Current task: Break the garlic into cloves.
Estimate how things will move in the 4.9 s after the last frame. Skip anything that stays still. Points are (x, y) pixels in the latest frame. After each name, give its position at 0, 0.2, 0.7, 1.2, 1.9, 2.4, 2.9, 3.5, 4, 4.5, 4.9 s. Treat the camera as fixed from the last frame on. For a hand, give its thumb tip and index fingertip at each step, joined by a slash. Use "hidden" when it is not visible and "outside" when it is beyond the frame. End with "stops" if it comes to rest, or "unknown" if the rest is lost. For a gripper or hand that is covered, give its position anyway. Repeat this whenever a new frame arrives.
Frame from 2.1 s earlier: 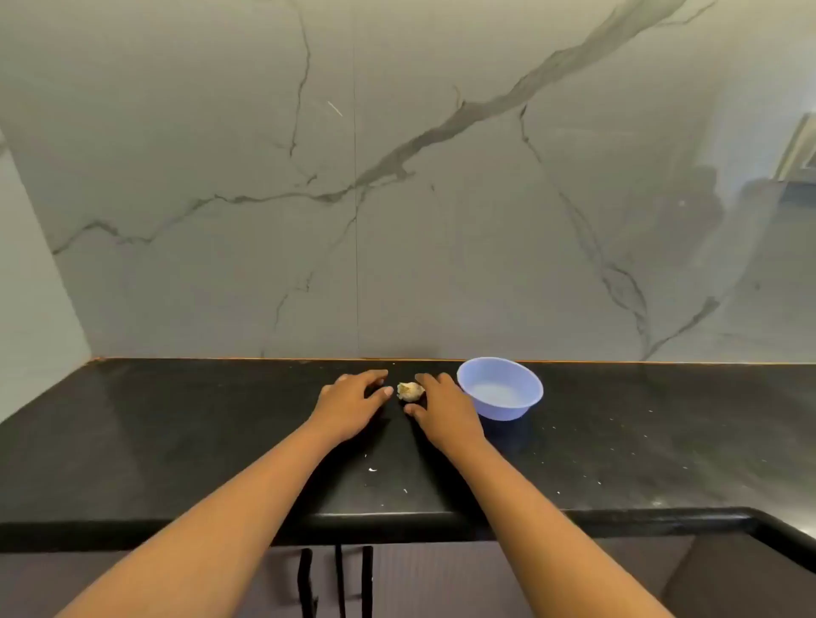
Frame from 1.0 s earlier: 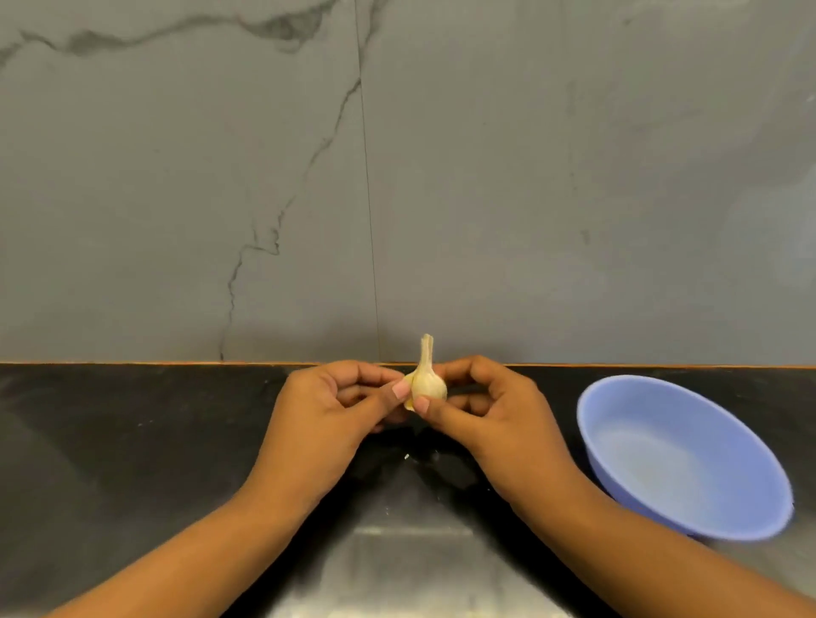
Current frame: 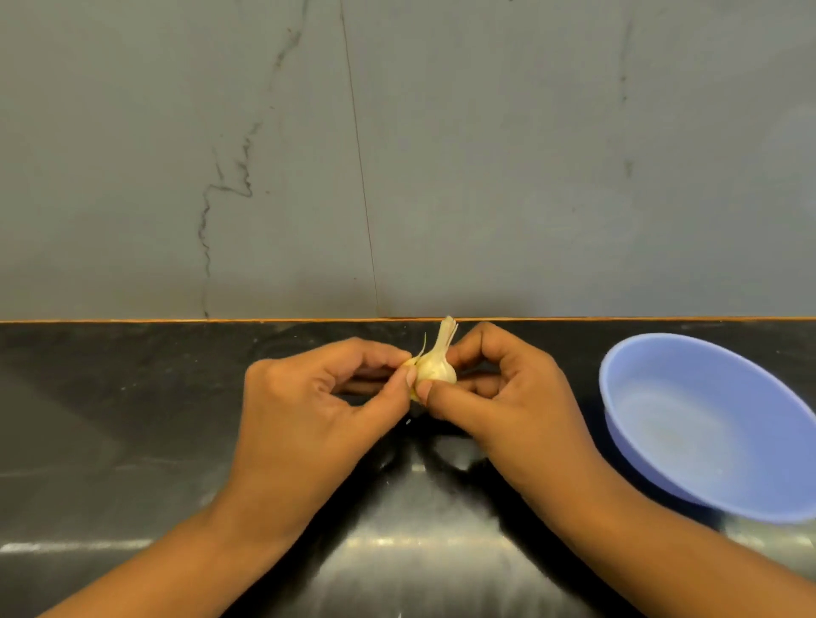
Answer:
garlic bulb with stem: (435, 368) (436, 365) (456, 358) hidden hidden (417, 380) (417, 380) (428, 356) (396, 343) (394, 350) (395, 361)
curved garlic clove: hidden (405, 370) (379, 333) (405, 350) (415, 359) (401, 359) (357, 425) stops
small curved garlic clove: hidden hidden hidden hidden hidden (432, 341) (408, 441) stops
left hand: (424, 373)/(419, 353) (408, 363)/(413, 355) (366, 322)/(372, 310) (392, 348)/(398, 323) (412, 361)/(414, 335) (393, 345)/(408, 334) (366, 434)/(386, 398) (369, 358)/(376, 337) (379, 357)/(393, 316) (395, 369)/(401, 325) (412, 386)/(411, 329)
right hand: (405, 391)/(430, 378) (406, 386)/(436, 371) (441, 375)/(444, 346) (407, 353)/(407, 342) (414, 354)/(418, 366) (425, 330)/(423, 338) (431, 395)/(418, 377) (427, 373)/(436, 345) (396, 368)/(404, 329) (408, 357)/(402, 333) (419, 342)/(408, 339)

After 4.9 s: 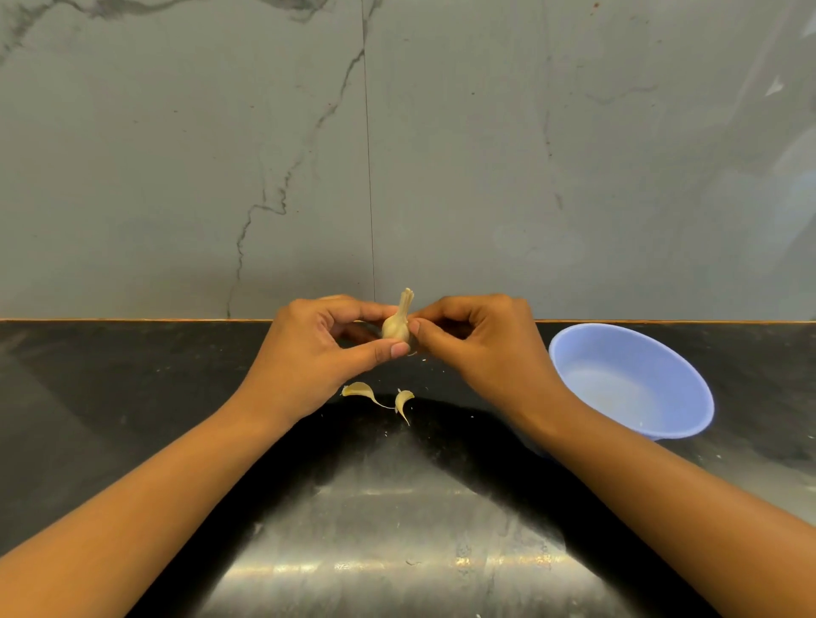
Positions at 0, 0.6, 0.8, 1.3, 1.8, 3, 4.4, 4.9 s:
garlic bulb with stem: (396, 327) (397, 337) (395, 337) (402, 329) (406, 328) (424, 330) (442, 355) (442, 355)
left hand: (408, 348)/(407, 310) (412, 358)/(407, 325) (410, 357)/(408, 325) (417, 348)/(411, 317) (419, 346)/(413, 316) (411, 333)/(408, 304) (393, 325)/(393, 311) (384, 325)/(392, 311)
right hand: (413, 321)/(404, 321) (407, 328)/(403, 325) (405, 328)/(402, 327) (414, 324)/(413, 331) (415, 323)/(416, 332) (415, 321)/(425, 333) (403, 323)/(402, 318) (412, 318)/(405, 312)

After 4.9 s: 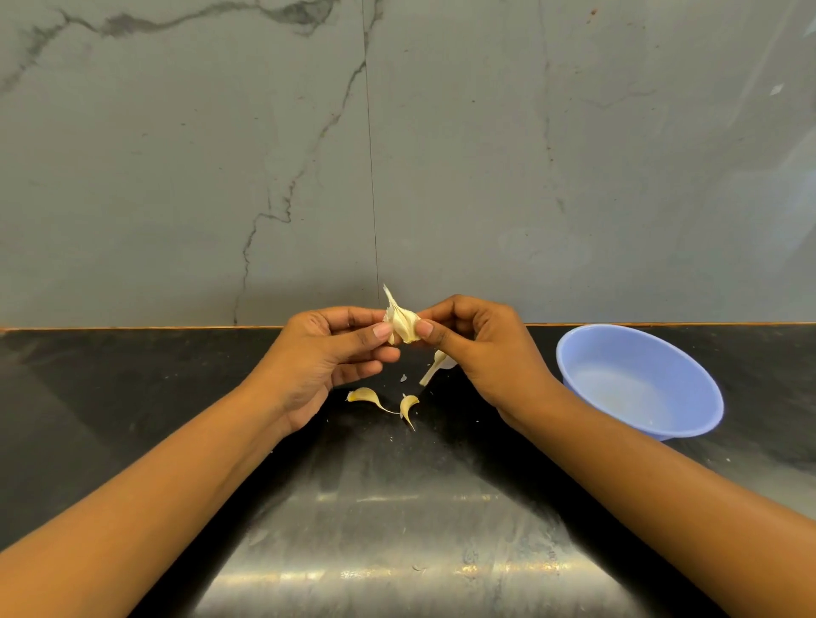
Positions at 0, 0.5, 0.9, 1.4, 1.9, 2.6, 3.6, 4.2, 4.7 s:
curved garlic clove: (365, 395) (365, 395) (365, 395) (365, 395) (339, 388) stops
papery garlic segment: (403, 322) (419, 319) (436, 308) (436, 311) (424, 330) (407, 325) (405, 323) (403, 323) (398, 339)
left hand: (388, 330)/(396, 316) (373, 328)/(384, 306) (352, 326)/(359, 322) (393, 377)/(419, 362) (345, 381)/(363, 352) (407, 330)/(406, 332) (398, 328)/(403, 317) (391, 322)/(399, 317) (401, 347)/(402, 343)
right hand: (415, 323)/(409, 318) (428, 313)/(426, 308) (446, 304)/(444, 298) (444, 305)/(442, 300) (432, 320)/(430, 318) (418, 321)/(416, 322) (414, 322)/(414, 319) (428, 318)/(420, 323) (389, 348)/(389, 340)

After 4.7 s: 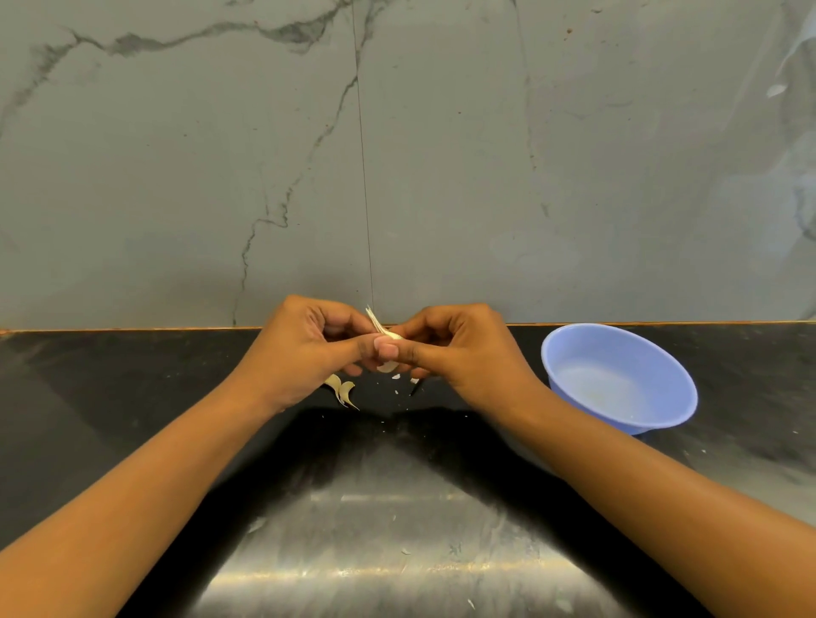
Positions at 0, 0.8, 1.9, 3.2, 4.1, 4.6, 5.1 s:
garlic bulb with stem: (434, 355) (434, 355) (434, 355) (434, 355) (434, 355) (400, 333) (402, 319)
papery garlic segment: (388, 336) (393, 352) (301, 413) stops
left hand: (392, 345)/(393, 342) (389, 349)/(400, 345) (331, 337)/(348, 332) (378, 335)/(368, 339) (350, 336)/(367, 322) (393, 330)/(393, 327) (370, 321)/(379, 318)
right hand: (381, 346)/(382, 338) (396, 348)/(396, 359) (423, 315)/(406, 310) (371, 333)/(375, 337) (448, 320)/(455, 318) (397, 331)/(396, 315) (407, 321)/(412, 311)

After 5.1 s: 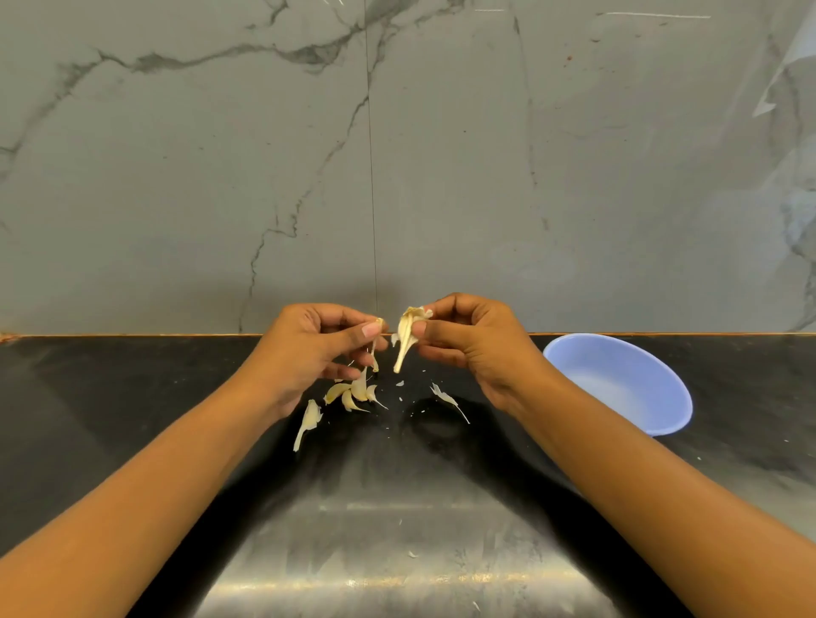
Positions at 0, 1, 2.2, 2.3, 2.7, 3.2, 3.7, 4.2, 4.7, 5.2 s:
garlic bulb with stem: (409, 327) (396, 348) (352, 321) (350, 322) (335, 342) (340, 342) (343, 342) (339, 339) (343, 339) (356, 348)
left hand: (376, 329)/(384, 326) (389, 345)/(388, 344) (367, 317)/(368, 318) (354, 323)/(366, 316) (398, 340)/(393, 337) (392, 329)/(393, 328) (391, 327)/(395, 327) (399, 338)/(400, 321) (401, 342)/(399, 323) (405, 349)/(404, 330)
right hand: (412, 329)/(417, 319) (395, 343)/(398, 332) (400, 344)/(392, 332) (398, 348)/(391, 336) (392, 343)/(394, 330) (387, 346)/(396, 333) (392, 344)/(400, 336) (402, 334)/(403, 327) (401, 332)/(396, 335) (402, 347)/(400, 351)

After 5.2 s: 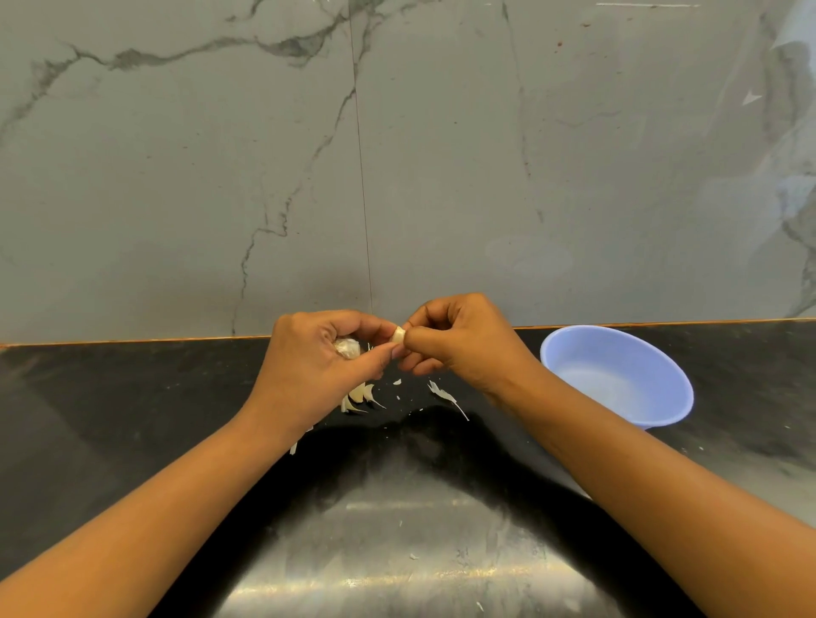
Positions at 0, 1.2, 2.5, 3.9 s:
garlic bulb with stem: (347, 348) (348, 358) (299, 340) (297, 350)
long-tipped garlic clove: (399, 335) (395, 342) (364, 325) (396, 338)
left hand: (401, 347)/(399, 328) (395, 349)/(395, 331) (358, 328)/(363, 318) (341, 293)/(351, 315)
right hand: (398, 345)/(396, 350) (393, 344)/(394, 351) (376, 335)/(390, 332) (399, 337)/(389, 330)

